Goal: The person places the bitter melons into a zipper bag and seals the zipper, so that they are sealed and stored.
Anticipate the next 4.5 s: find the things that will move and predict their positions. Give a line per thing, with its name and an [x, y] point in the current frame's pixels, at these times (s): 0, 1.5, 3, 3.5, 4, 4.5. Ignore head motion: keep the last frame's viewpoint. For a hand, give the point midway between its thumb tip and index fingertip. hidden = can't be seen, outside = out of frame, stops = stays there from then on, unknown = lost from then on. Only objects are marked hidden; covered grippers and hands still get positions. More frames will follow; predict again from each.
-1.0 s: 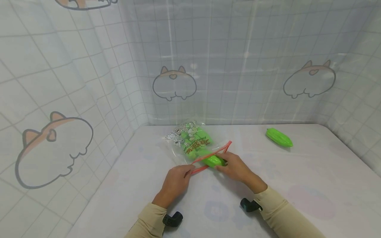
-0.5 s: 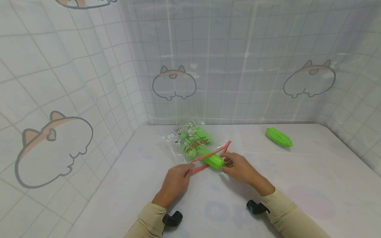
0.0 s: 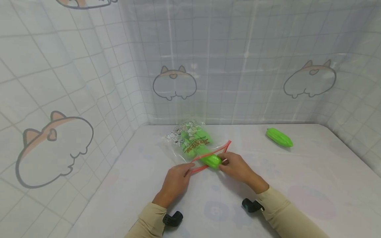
green bitter melon: [210, 159] [207, 158] [199, 156] stops
right hand: [210, 163] [212, 165] [201, 169] [206, 167] [224, 159] [242, 151]

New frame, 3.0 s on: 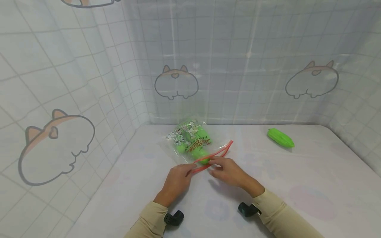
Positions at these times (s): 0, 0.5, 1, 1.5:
right hand: [202, 169] [208, 167] [225, 159] [244, 151]

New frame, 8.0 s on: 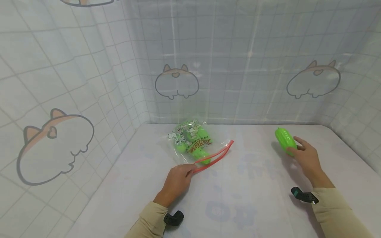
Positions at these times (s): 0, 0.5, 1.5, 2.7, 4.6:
green bitter melon: [286, 141] [281, 143] [271, 145] [255, 153] [233, 163]

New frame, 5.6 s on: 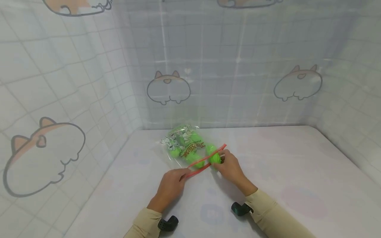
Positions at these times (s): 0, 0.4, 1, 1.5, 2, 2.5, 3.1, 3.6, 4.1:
green bitter melon: [213, 155] [211, 155] [211, 155] [209, 153] [208, 151] [207, 149] stops
right hand: [208, 160] [207, 161] [207, 170] [202, 174] [198, 173] stops

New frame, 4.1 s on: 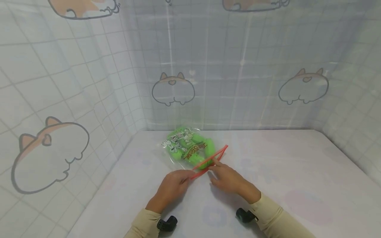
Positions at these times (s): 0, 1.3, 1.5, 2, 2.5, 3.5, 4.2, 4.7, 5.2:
left hand: [185, 178] [179, 187] [179, 187] [177, 186] [176, 184] [179, 181] stops
right hand: [202, 175] [196, 178] [193, 177] [187, 180] [187, 181] [185, 180] [185, 179] [184, 177] [180, 178]

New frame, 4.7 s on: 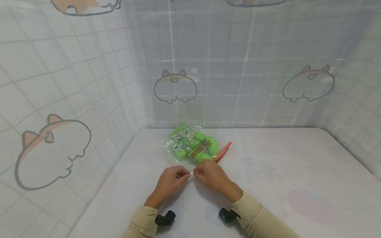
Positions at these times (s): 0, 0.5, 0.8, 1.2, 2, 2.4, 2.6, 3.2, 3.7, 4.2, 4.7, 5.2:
right hand: [187, 175] [182, 176] [183, 175] [187, 173] [187, 173] [185, 173] [185, 174] [188, 172] [192, 170] [194, 168] [196, 167] [197, 165]

